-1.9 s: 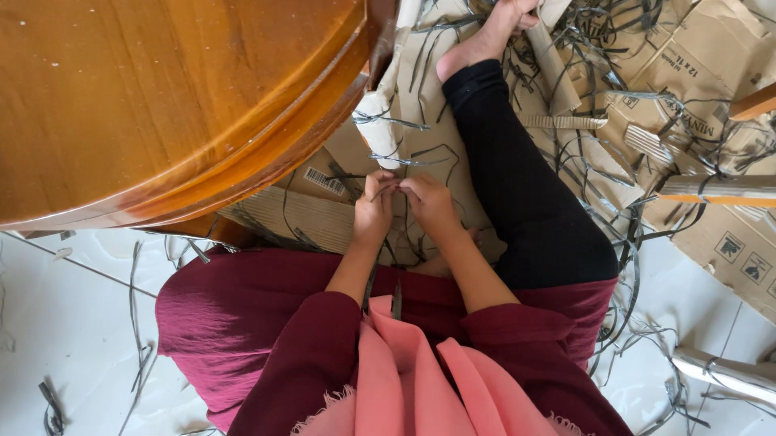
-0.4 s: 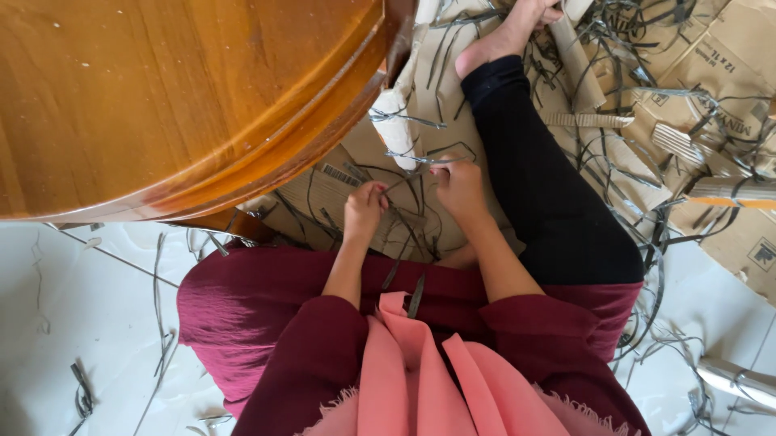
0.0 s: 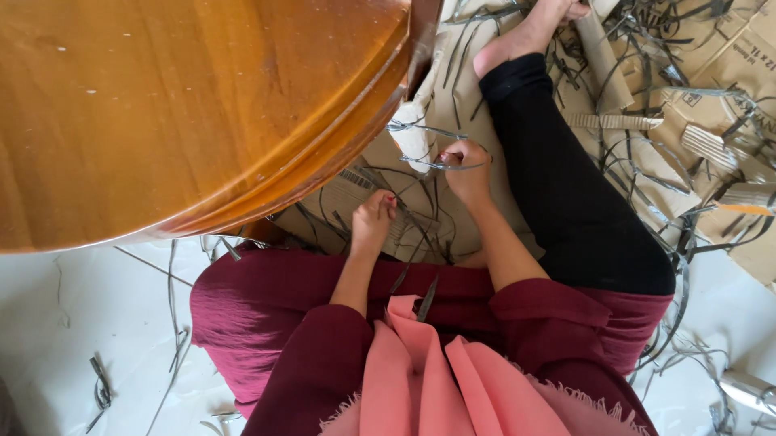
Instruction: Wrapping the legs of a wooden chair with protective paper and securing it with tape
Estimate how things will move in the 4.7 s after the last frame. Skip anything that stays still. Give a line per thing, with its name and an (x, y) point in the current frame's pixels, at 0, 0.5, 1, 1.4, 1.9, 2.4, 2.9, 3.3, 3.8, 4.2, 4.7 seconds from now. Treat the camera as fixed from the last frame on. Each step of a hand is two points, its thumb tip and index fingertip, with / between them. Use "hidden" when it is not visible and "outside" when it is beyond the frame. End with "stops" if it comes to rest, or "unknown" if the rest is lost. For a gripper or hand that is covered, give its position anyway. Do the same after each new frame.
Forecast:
black plastic tie string: (424, 194) (431, 177) (434, 178) (431, 177) (432, 177) (430, 182) (430, 182) (430, 178) stops
left hand: (384, 203)/(396, 205) (421, 178)/(417, 175) (433, 174)/(425, 172) (428, 176)/(425, 171) (429, 178)/(423, 172) (430, 177)/(422, 171) (431, 173)/(423, 170) (430, 170)/(419, 170) (430, 169)/(421, 177) stops
right hand: (444, 153)/(444, 152) (441, 154)/(441, 152) (455, 162)/(453, 160) (434, 202)/(436, 204) (439, 176)/(443, 173) (429, 181)/(431, 178) (427, 182)/(429, 182) (426, 180)/(428, 176) (428, 177)/(433, 177) (432, 171)/(434, 164) (435, 173)/(427, 165)

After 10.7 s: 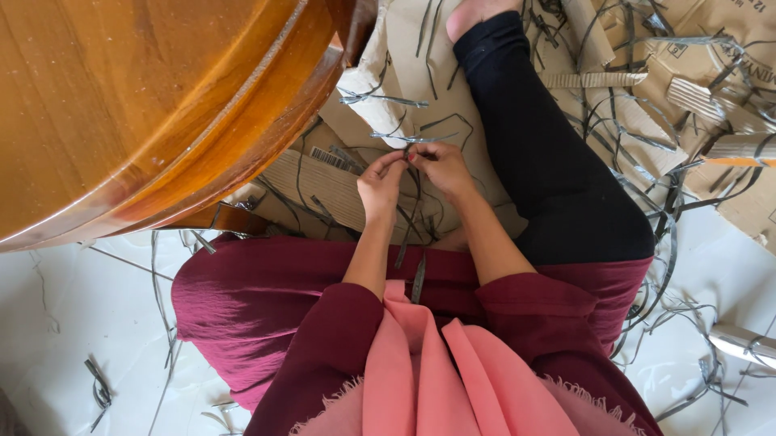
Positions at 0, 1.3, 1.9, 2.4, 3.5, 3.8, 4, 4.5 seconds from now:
wooden chair with round seat: (152, 103) (152, 103) (152, 103) (152, 103) (152, 103) (152, 103) (152, 103) (158, 18)
corrugated cardboard strip: (315, 184) (315, 184) (315, 184) (317, 195) (452, 172) (455, 145) (377, 196) (377, 196)
metal scissors: (418, 280) (418, 280) (405, 249) (418, 165) hidden hidden hidden hidden
left hand: (402, 163)/(402, 152) (397, 188)/(392, 175) (384, 221)/(392, 207) (369, 253)/(384, 231) (364, 220)/(363, 207) (319, 230)/(316, 222) (285, 235)/(269, 231) (229, 215)/(185, 211)
right hand: (408, 155)/(409, 149) (432, 143)/(443, 116) (395, 229)/(419, 219) (436, 172)/(442, 192) (497, 135)/(501, 123) (464, 136)/(487, 110) (391, 159)/(433, 89) (370, 145)/(386, 106)

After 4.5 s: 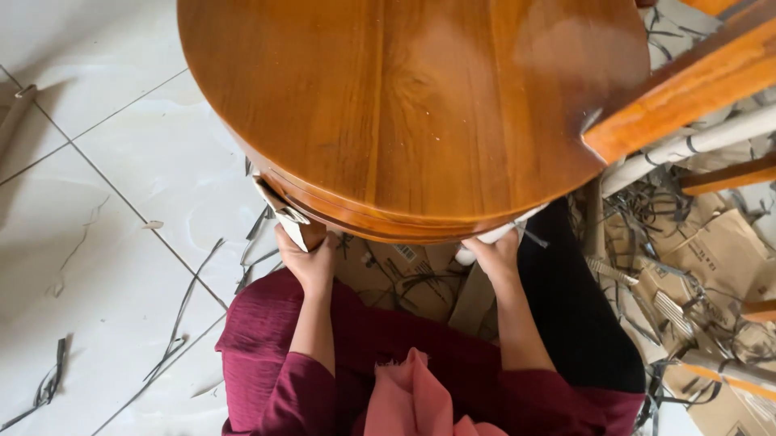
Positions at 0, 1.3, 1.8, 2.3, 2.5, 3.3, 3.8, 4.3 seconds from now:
wooden chair with round seat: (418, 109) (327, 110) (264, 94) (274, 98) (272, 109) (376, 119) (445, 117) (398, 83)
left hand: (326, 240)/(299, 222) (403, 282)/(365, 242) (310, 258)/(290, 238) (297, 267)/(264, 240) (308, 256)/(275, 234) (329, 276)/(316, 263) (355, 252)/(340, 242) (310, 217)/(294, 199)
right hand: (456, 236)/(477, 215) (346, 281)/(369, 255) (274, 288)/(284, 254) (387, 216)/(403, 216) (400, 167)/(427, 145) (471, 207)/(497, 193) (488, 208)/(521, 191) (452, 204)/(484, 199)

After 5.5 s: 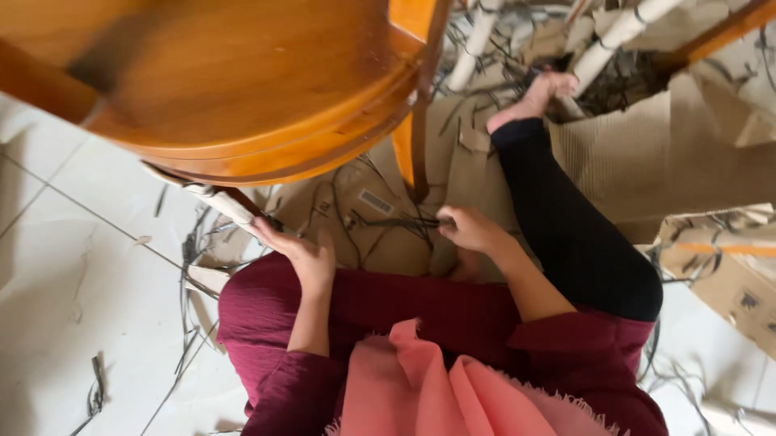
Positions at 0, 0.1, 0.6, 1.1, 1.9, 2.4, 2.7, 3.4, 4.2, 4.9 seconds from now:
wooden chair with round seat: (236, 73) (274, 103) stops
corrugated cardboard strip: (464, 188) (464, 188) (459, 181) (452, 138) (427, 166) (419, 147) (413, 149) stops
black plastic tie string: hidden hidden hidden hidden hidden hidden (420, 225) (440, 221) (512, 137) (517, 155)
left hand: (321, 234)/(260, 217) (357, 240)/(313, 210) (431, 276)/(429, 251) (443, 241)/(418, 200) (423, 193)/(420, 184) (407, 175)/(405, 166) (402, 179)/(389, 164) (440, 239)/(435, 229) (402, 241)/(406, 229) (402, 245)/(409, 234)
right hand: (440, 229)/(440, 211) (452, 240)/(451, 229) (423, 237)/(439, 231) (463, 234)/(460, 233) (459, 195)/(455, 192) (438, 193)/(437, 182) (425, 226)/(431, 221) (456, 218)/(453, 216) (523, 150)/(521, 148) (530, 162)/(526, 157)

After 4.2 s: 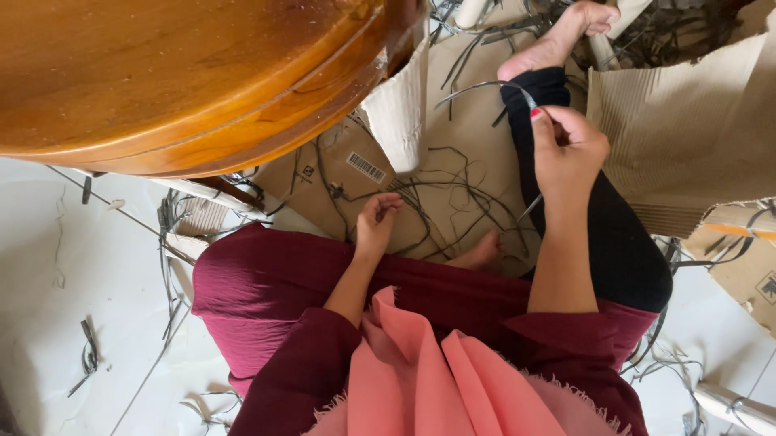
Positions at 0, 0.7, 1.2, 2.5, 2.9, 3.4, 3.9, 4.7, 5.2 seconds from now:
corrugated cardboard strip: (400, 111) (400, 111) (400, 111) (400, 111) (400, 111) (400, 111) (401, 122) (401, 71) (413, 122)
black plastic tie string: (524, 97) (529, 117) (502, 95) (370, 144) (363, 139) (359, 133) (380, 122) (396, 104) (402, 107)
left hand: (393, 210)/(398, 198) (393, 214)/(401, 202) (393, 215)/(400, 203) (333, 134)/(347, 120) (365, 147)/(364, 135) (346, 140)/(367, 145) (380, 151)/(389, 161) (404, 109)/(419, 103) (399, 111)/(410, 102)
right hand: (537, 115)/(535, 111) (545, 127)/(540, 121) (507, 108)/(507, 104) (424, 70)/(419, 76) (430, 73)/(419, 72) (445, 63)/(443, 41) (375, 95)/(421, 51) (401, 114)/(401, 91) (416, 94)/(409, 91)

